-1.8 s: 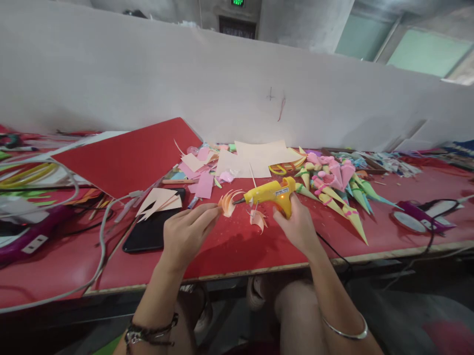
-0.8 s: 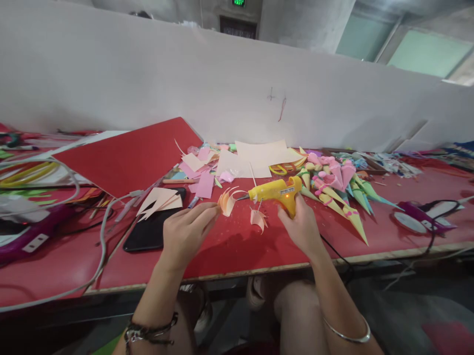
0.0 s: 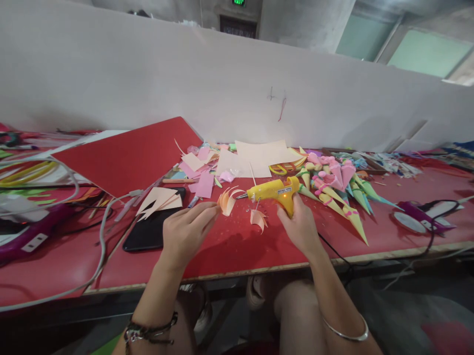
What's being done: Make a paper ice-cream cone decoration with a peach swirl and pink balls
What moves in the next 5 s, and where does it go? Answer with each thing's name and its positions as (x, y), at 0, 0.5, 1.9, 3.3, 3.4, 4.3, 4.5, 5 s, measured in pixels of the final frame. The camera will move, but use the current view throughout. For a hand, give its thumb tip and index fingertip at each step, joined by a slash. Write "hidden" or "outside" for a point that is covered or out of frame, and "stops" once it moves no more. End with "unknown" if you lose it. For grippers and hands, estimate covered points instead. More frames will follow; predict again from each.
yellow hot glue gun: (277, 190) (294, 190) (291, 193) stops
peach paper swirl: (227, 202) (226, 202) (230, 218) (235, 226) (235, 224) (246, 215) stops
curled peach paper fringe piece: (258, 219) (258, 219) (254, 219) (241, 227) (242, 226) hidden hidden hidden
left hand: (215, 213)/(219, 214) (217, 211)/(218, 213) (230, 222)/(224, 230) (231, 230)/(229, 236) (229, 228)/(228, 232) (235, 225)/(236, 224) stops
right hand: (281, 207)/(282, 197) (296, 203)/(296, 197) (260, 218)/(258, 223) (248, 227)/(240, 226) (248, 227)/(241, 225) (253, 224)/(247, 225) stops

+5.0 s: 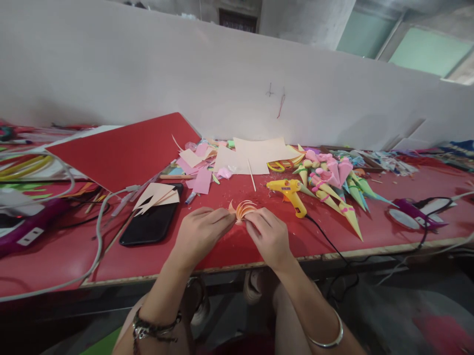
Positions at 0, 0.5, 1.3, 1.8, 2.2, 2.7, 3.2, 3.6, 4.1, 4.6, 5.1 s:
peach paper swirl: (242, 211) (243, 210) (244, 209) (244, 209) (244, 209) (245, 209) (242, 214) (239, 216) (238, 223) (234, 229) (234, 232)
left hand: (231, 220)/(231, 222) (231, 220)/(231, 222) (233, 220)/(232, 223) (235, 221)/(233, 224) (235, 221)/(233, 223) (235, 219)/(235, 221) (246, 231)/(239, 190) (246, 230)/(240, 190) (243, 227)/(250, 199) (244, 230)/(251, 207) (245, 235)/(251, 207)
right hand: (248, 221)/(241, 220) (247, 221)/(240, 222) (248, 221)/(241, 222) (248, 222)/(240, 221) (248, 222)/(240, 222) (249, 221)/(243, 223) (251, 217)/(249, 222) (247, 226)/(240, 226) (246, 228)/(236, 231) (245, 230)/(235, 232) (249, 230)/(240, 228)

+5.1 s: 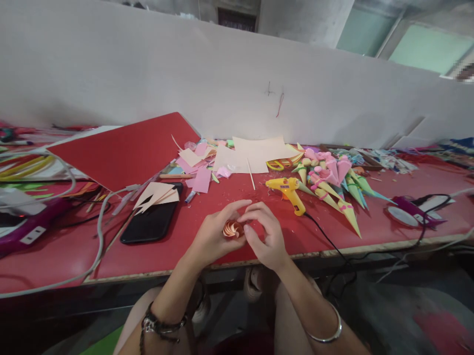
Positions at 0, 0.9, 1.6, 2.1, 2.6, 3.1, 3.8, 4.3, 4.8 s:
peach paper swirl: (233, 230) (235, 220) (236, 216) (235, 216) (241, 215) (244, 214) (243, 221) (246, 217) (245, 214)
left hand: (244, 233)/(249, 205) (247, 223)/(239, 186) (243, 218)/(236, 187) (242, 219)/(242, 194) (234, 215)/(231, 207) (242, 217)/(239, 221) (242, 215)/(241, 220) (244, 217)/(244, 219) (240, 219)/(241, 220)
right hand: (247, 227)/(238, 226) (243, 228)/(239, 210) (248, 215)/(246, 215) (247, 218)/(241, 216) (252, 213)/(248, 215) (250, 217)/(244, 217) (250, 219)/(243, 220) stops

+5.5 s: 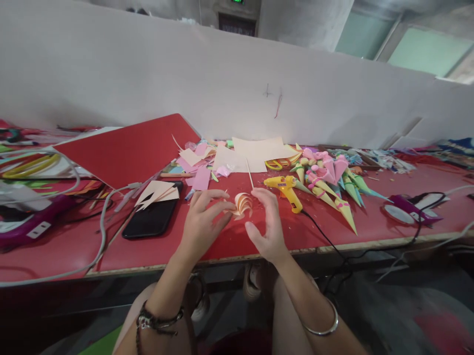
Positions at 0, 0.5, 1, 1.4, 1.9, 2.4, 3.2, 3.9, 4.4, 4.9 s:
peach paper swirl: (242, 204) (238, 218) (243, 217) (230, 217) (230, 216) (229, 224) stops
peach paper cone: hidden hidden (162, 189) (163, 189) (164, 189) (205, 194) (232, 210) (243, 228) (234, 228) (221, 206)
left hand: (231, 209)/(234, 210) (225, 213)/(231, 215) (231, 213)/(237, 212) (185, 194)/(182, 184) (172, 192)/(160, 197) (202, 200)/(195, 195) (230, 218)/(227, 211) (229, 228)/(228, 230) (228, 224)/(230, 225) (225, 209)/(222, 215)
right hand: (250, 222)/(252, 196) (232, 229)/(235, 194) (238, 221)/(237, 204) (242, 215)/(243, 206) (243, 216)/(241, 208) (248, 214)/(249, 197) (245, 225)/(237, 216) (233, 241)/(226, 207) (228, 243)/(218, 227) (288, 199)/(299, 186)

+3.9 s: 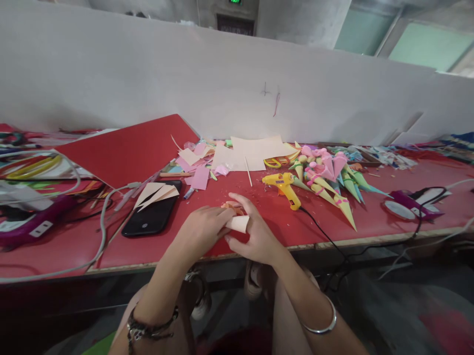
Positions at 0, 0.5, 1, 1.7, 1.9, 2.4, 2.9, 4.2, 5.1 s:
yellow hot glue gun: (281, 182) (281, 182) (282, 183) (275, 190) (258, 203) (244, 203) (245, 205) (252, 202) (252, 198)
peach paper cone: (238, 224) (230, 224) (216, 203) (182, 210) (184, 210) (192, 215) (193, 215) (201, 211) (204, 209)
left hand: (226, 226)/(226, 228) (225, 222)/(227, 223) (222, 207)/(219, 212) (204, 198)/(190, 216) (203, 198)/(192, 215) (210, 201)/(201, 216) (208, 201)/(200, 217) (208, 202)/(200, 215) (210, 207)/(204, 213)
right hand: (230, 238)/(223, 205) (225, 240)/(215, 225) (285, 196)/(296, 183) (259, 204)/(271, 198) (242, 215)/(258, 212) (244, 216)/(247, 211) (256, 218)/(252, 214) (251, 213)/(259, 201) (266, 212)/(262, 204)

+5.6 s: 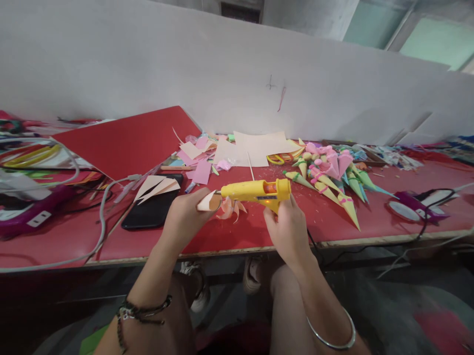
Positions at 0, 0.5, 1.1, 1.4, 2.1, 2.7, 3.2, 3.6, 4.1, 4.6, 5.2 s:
yellow hot glue gun: (259, 191) (262, 190) (257, 192) (256, 195) (262, 193) (293, 182) stops
peach paper cone: (208, 202) (209, 200) (208, 201) (208, 200) (204, 205) (203, 192) (204, 197) (203, 197) (196, 201) stops
left hand: (216, 203)/(206, 211) (219, 202)/(212, 208) (219, 202)/(217, 203) (217, 204)/(213, 206) (214, 199)/(208, 208) (203, 200)/(201, 193) (202, 205)/(198, 186) (207, 204)/(204, 183) (240, 223)/(236, 188) (244, 221)/(244, 211) (246, 227)/(243, 207)
right hand: (271, 206)/(267, 197) (260, 205)/(267, 197) (265, 209)/(263, 202) (268, 212)/(262, 202) (274, 208)/(269, 196) (293, 195)/(298, 181) (292, 189)/(309, 172) (236, 204)/(236, 204) (242, 206)/(236, 205) (244, 209)/(238, 209) (242, 212)/(238, 211)

